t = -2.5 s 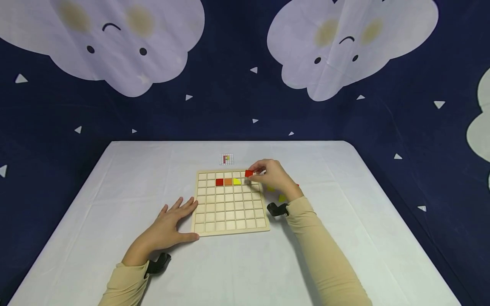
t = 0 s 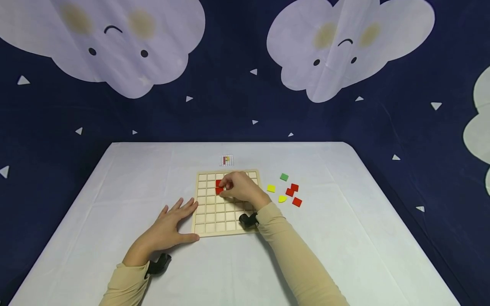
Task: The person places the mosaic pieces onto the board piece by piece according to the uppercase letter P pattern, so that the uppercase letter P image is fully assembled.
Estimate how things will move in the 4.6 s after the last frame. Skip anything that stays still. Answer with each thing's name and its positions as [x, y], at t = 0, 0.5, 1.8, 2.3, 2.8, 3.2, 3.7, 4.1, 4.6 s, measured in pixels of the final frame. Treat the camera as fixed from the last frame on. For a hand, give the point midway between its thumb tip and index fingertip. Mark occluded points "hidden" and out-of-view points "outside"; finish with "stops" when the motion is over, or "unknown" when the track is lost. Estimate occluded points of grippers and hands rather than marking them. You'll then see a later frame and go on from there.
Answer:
right hand: [221, 192] [220, 192] [244, 182] [279, 182] [296, 188] stops

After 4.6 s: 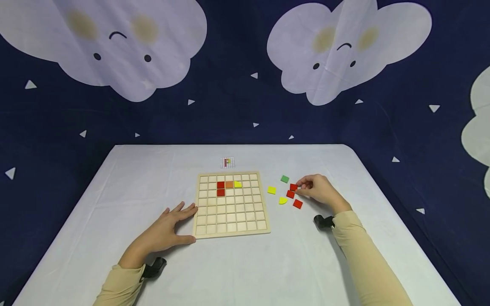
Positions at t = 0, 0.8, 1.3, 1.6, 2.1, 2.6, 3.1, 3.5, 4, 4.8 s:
red square mosaic tile: [294, 187] [278, 183] [259, 185] [248, 189] [234, 196] [225, 200] [222, 200] stops
right hand: [298, 190] [282, 186] [263, 188] [252, 191] [237, 198] [228, 202] stops

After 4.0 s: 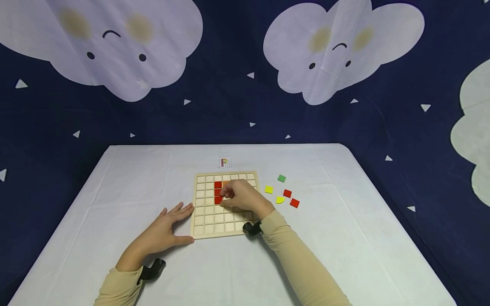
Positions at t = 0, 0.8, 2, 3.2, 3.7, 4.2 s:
right hand: [222, 202] [223, 201] [274, 184] [290, 190] stops

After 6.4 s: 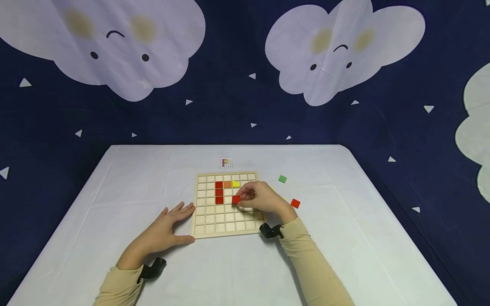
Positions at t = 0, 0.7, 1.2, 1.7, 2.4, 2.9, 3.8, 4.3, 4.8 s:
red square mosaic tile: [236, 200] [223, 206] [221, 209] stops
right hand: [239, 202] [227, 209] [224, 211] [222, 211] [222, 211] [244, 199] [292, 200] [296, 203] [297, 205]

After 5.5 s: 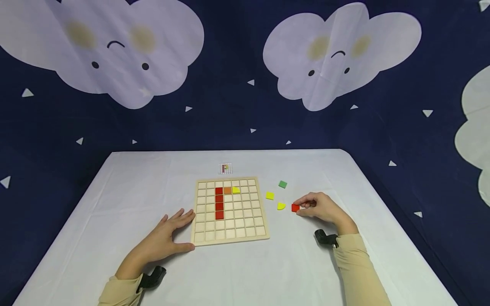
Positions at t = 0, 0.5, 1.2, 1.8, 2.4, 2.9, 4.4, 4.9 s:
red square mosaic tile: [296, 207] [294, 207] [275, 204] [251, 207] [230, 215] [220, 224] stops
right hand: [298, 210] [298, 209] [279, 206] [253, 209] [232, 218] [224, 226] stops

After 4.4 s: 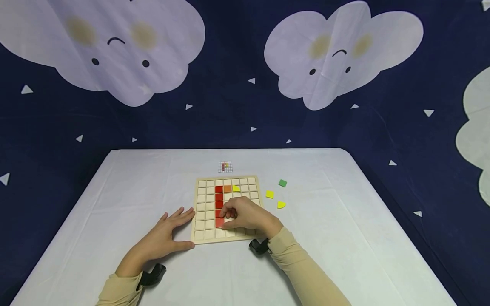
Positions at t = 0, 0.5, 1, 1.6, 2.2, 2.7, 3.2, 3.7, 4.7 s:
green square mosaic tile: [283, 183] [283, 183] [283, 183] [283, 183] [283, 182] [283, 183] [283, 182] [276, 183] [250, 190]
right hand: [223, 225] [222, 225] [238, 207] [275, 183] [284, 184] [285, 185] [285, 185] [278, 185] [251, 193]

